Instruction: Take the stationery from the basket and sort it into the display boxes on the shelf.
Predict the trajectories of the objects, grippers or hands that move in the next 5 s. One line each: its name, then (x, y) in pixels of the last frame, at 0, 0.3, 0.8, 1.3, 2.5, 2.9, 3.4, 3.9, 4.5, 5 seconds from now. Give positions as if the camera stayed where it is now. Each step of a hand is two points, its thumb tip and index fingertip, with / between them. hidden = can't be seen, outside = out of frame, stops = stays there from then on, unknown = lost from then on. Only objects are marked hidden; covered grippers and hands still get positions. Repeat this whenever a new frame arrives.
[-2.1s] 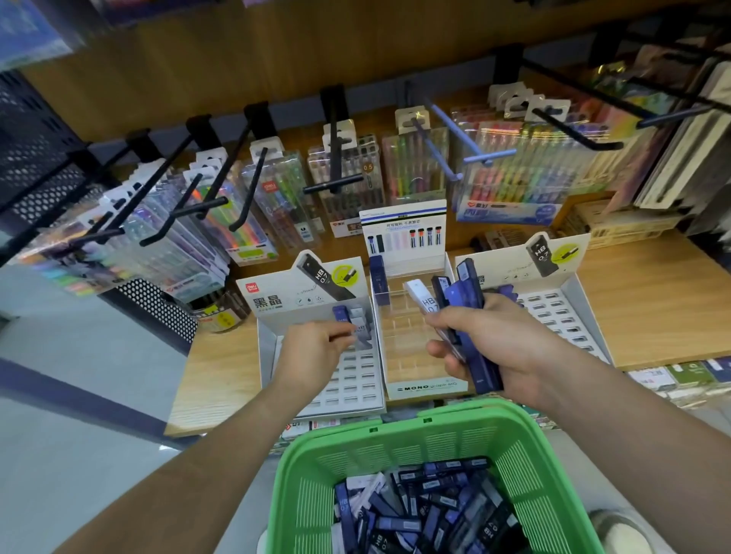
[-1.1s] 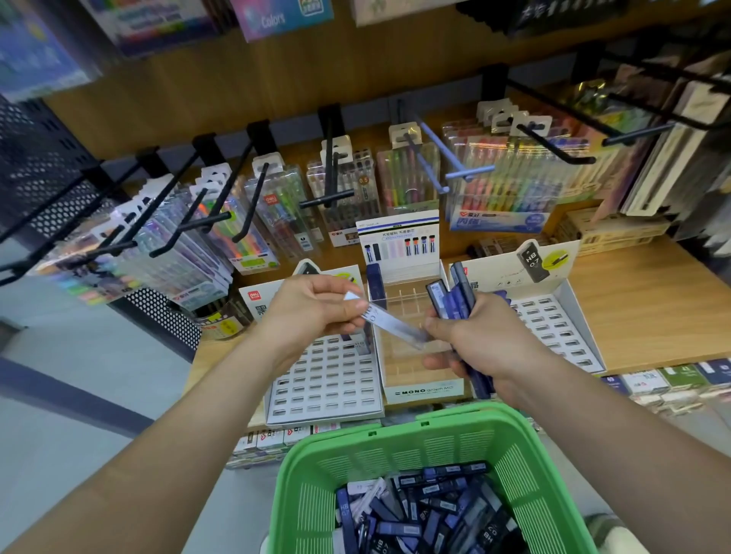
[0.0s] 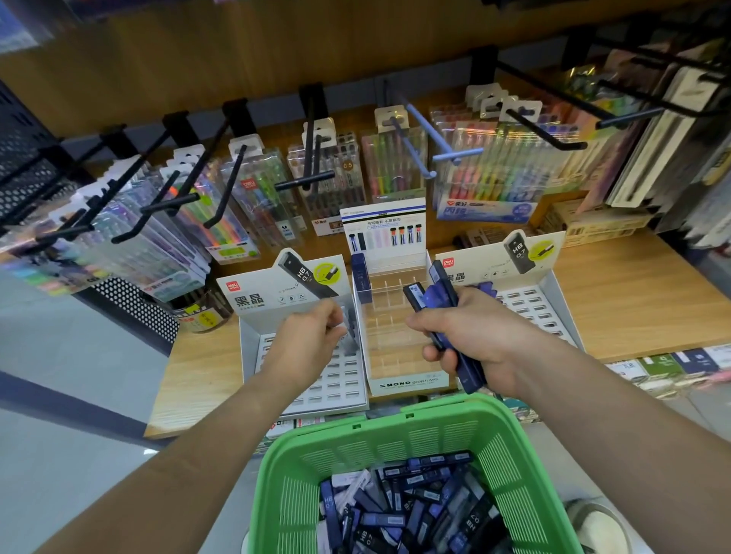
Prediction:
black pencil lead case: (421, 306) (419, 315) (403, 304) (411, 304) (471, 291) (475, 302) (473, 312) (477, 300) hidden hidden
blue pencil lead case: (439, 300) (438, 301) (437, 299) (454, 305) (616, 306) (621, 300) (623, 298) (625, 297) (613, 297) (534, 294)
blue pencil lead case: hidden hidden hidden hidden hidden hidden hidden hidden (643, 291) (618, 310)
black pencil lead case: (456, 320) (457, 320) (455, 319) (468, 315) (638, 305) (652, 298) (652, 296) (654, 295) (660, 293) (627, 314)
left hand: (342, 324)/(335, 322) (337, 330)/(331, 324) (338, 330)/(341, 333) (397, 319)/(398, 316) (470, 282)/(470, 273) (471, 294)/(471, 293) (465, 288)/(469, 283) (469, 282)/(472, 278) (513, 267)/(524, 264) (502, 291)/(495, 267)
right hand: (403, 321)/(415, 315) (394, 313)/(409, 317) (402, 323)/(406, 308) (407, 276)/(407, 297) (589, 291)/(576, 293) (608, 277)/(586, 281) (607, 274)/(585, 278) (611, 273)/(585, 276) (599, 275)/(585, 285) (576, 274)/(563, 287)

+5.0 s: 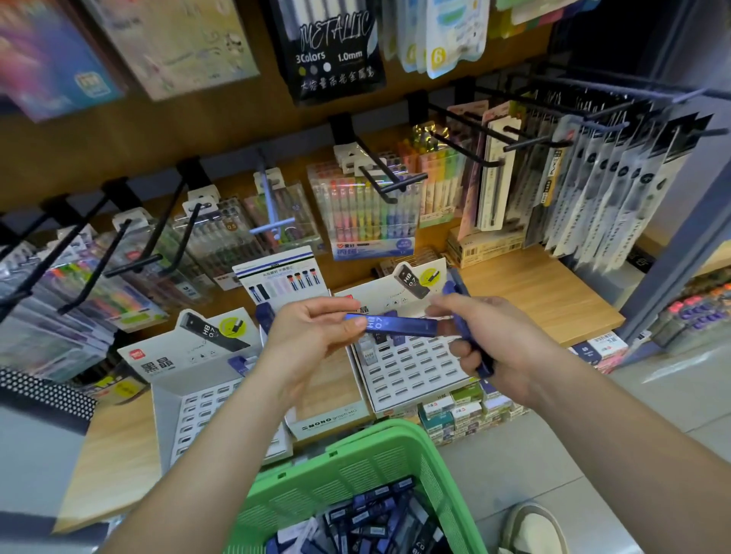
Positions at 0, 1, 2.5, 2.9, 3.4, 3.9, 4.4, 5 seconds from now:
blue pencil lead case: (395, 326) (216, 378) (241, 378) stops
blue pencil lead case: (466, 329) (314, 341) (209, 367) (223, 375) (234, 384) (245, 382) (245, 388) (245, 388)
black pencil lead case: (473, 331) (336, 327) (320, 340) (327, 355) (325, 359) (323, 362) (307, 359) (280, 363)
left hand: (366, 327)/(362, 305) (195, 373)/(201, 365) (183, 357)/(187, 347) (201, 375)/(206, 367) (216, 376)/(216, 367) (230, 375)/(233, 364) (230, 376)/(227, 381) (226, 354)/(239, 341)
right hand: (429, 303)/(424, 314) (302, 344)/(297, 356) (297, 327)/(280, 344) (301, 337)/(283, 338) (295, 345)/(285, 340) (294, 360)/(285, 351) (269, 365)/(266, 353) (255, 364)/(248, 372)

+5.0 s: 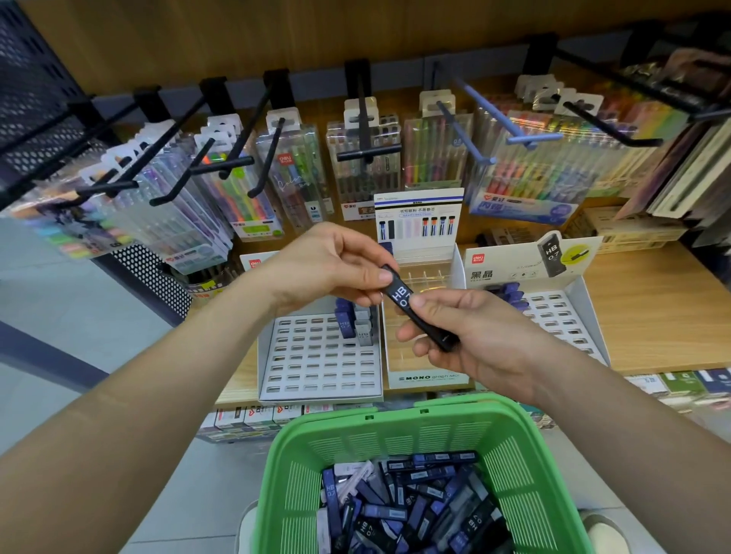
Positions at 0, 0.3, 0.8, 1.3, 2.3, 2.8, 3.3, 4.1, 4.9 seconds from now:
black pencil lead case: (416, 307) (303, 290) (318, 310) (324, 311) (326, 304) stops
blue pencil lead case: hidden hidden hidden hidden hidden hidden hidden (425, 515) (410, 527)
left hand: (389, 284)/(398, 273) (290, 271)/(294, 264) (309, 303)/(314, 296) (315, 296)/(329, 292) (344, 478)/(362, 487) outside/(399, 520) outside/(379, 524) outside (426, 529)/(423, 508)
right hand: (407, 301)/(395, 308) (408, 347)/(394, 350) (359, 410)/(343, 373) (356, 410)/(344, 379) (448, 496)/(438, 483) outside/(448, 485) (445, 539)/(445, 508) (406, 507)/(415, 522) (390, 503)/(397, 514)

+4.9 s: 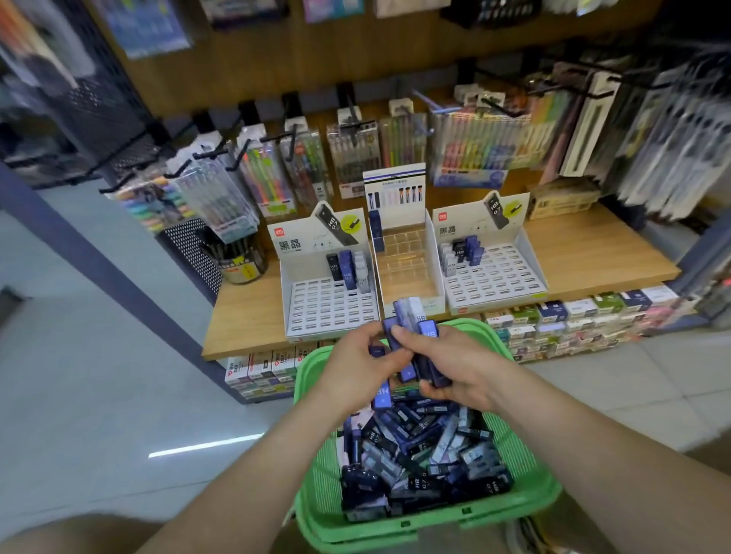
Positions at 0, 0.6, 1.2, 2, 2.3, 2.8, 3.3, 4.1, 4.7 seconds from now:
blue pencil lead case: (380, 383) (348, 276) (350, 267) (348, 283) (347, 284) (346, 252) (466, 244) (480, 258) (479, 252)
blue pencil lead case: (399, 346) (373, 276) (379, 244) (401, 231) (410, 240) (437, 259) (524, 248) (506, 261) (505, 264)
blue pencil lead case: (431, 344) (391, 274) (393, 246) (403, 251) (420, 247) (459, 257) (549, 251) (531, 279) (534, 275)
blue pencil lead case: hidden hidden (371, 211) (391, 216) (401, 212) (436, 238) (532, 232) (522, 257) (527, 251)
translucent grey pencil lead case: (404, 315) (362, 242) (378, 214) (400, 207) (408, 203) (441, 236) (537, 231) (529, 255) (537, 247)
white pencil lead case: (417, 314) (374, 241) (388, 215) (409, 210) (416, 204) (449, 232) (545, 227) (537, 254) (544, 249)
left hand: (409, 351)/(407, 342) (349, 277)/(360, 244) (359, 275)/(357, 236) (346, 280)/(347, 276) (340, 273)/(343, 269) (338, 240)/(341, 233) (465, 237)/(468, 230) (489, 250)/(484, 250) (501, 263)/(514, 250)
right hand: (386, 331)/(391, 343) (337, 293)/(339, 282) (351, 258)/(359, 244) (375, 231)/(380, 236) (389, 226)/(388, 231) (423, 253)/(426, 255) (517, 249)/(516, 249) (506, 264)/(506, 262) (521, 247)/(506, 260)

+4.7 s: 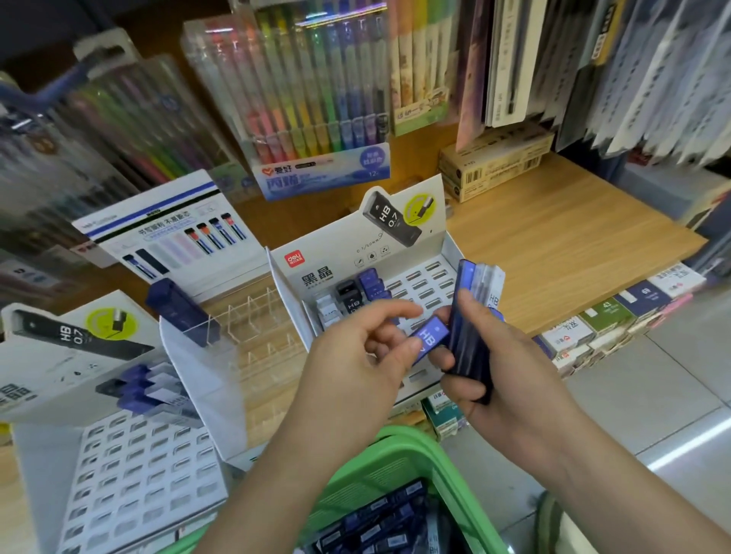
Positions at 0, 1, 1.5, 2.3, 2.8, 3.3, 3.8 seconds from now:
blue pencil lead case: (425, 339) (392, 323) stops
blue pencil lead case: (487, 354) (499, 363) (474, 366) (387, 324) (399, 336) (399, 335) hidden
blue pencil lead case: (461, 303) (475, 313) (442, 322) (492, 306) (482, 312) (461, 322) (387, 377)
translucent grey pencil lead case: (479, 291) (491, 304) (455, 322) (487, 335) (478, 340) (471, 329) (425, 333)
white pencil lead case: (492, 292) (506, 305) (473, 305) (501, 320) (491, 327) (480, 324) (452, 335)
left hand: (417, 338)/(434, 310) (385, 311)/(390, 295) (436, 316)/(447, 293) (383, 317)/(381, 303) (398, 336)/(404, 316) (387, 332)/(398, 316) (359, 358)/(357, 330)
right hand: (446, 302)/(428, 322) (456, 319)/(441, 311) (442, 325)/(408, 329) (487, 303)/(460, 304) (473, 308)/(451, 310) (452, 325)/(426, 319) (406, 371)/(390, 364)

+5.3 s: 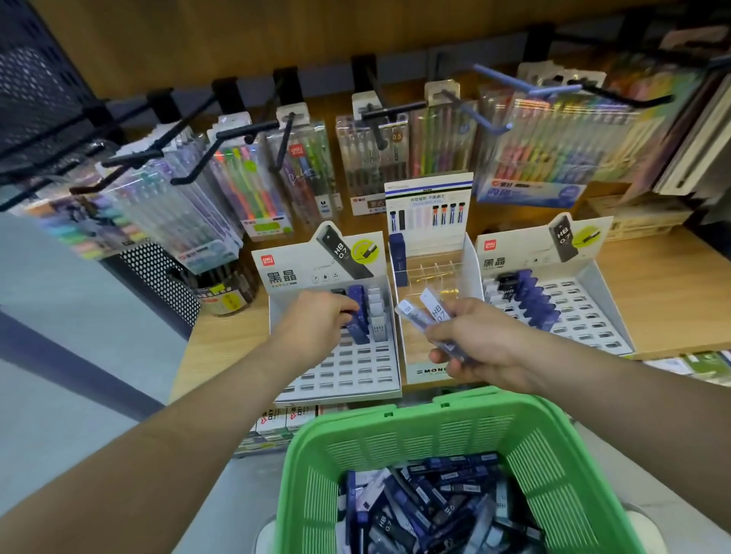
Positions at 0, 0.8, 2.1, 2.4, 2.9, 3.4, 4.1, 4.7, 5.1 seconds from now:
translucent grey pencil lead case: (425, 324) (429, 321) (376, 337) stops
white pencil lead case: (441, 315) (452, 297) (460, 331) (446, 334) (406, 317) (370, 344) (378, 342) stops
left hand: (347, 308)/(356, 302) (399, 304)/(401, 300) (373, 323)/(372, 314) (377, 320)/(378, 319) (393, 302)/(394, 299) (361, 332)/(358, 328) (372, 328)/(376, 321) (386, 399)/(389, 401) (387, 535)/(385, 500)
right hand: (424, 334)/(419, 316) (424, 307)/(421, 316) (443, 314)/(432, 323) (435, 327)/(427, 315) (405, 325)/(407, 324) (401, 400)/(395, 392) (406, 398)/(398, 394) (499, 442)/(470, 425) (494, 531)/(476, 472)

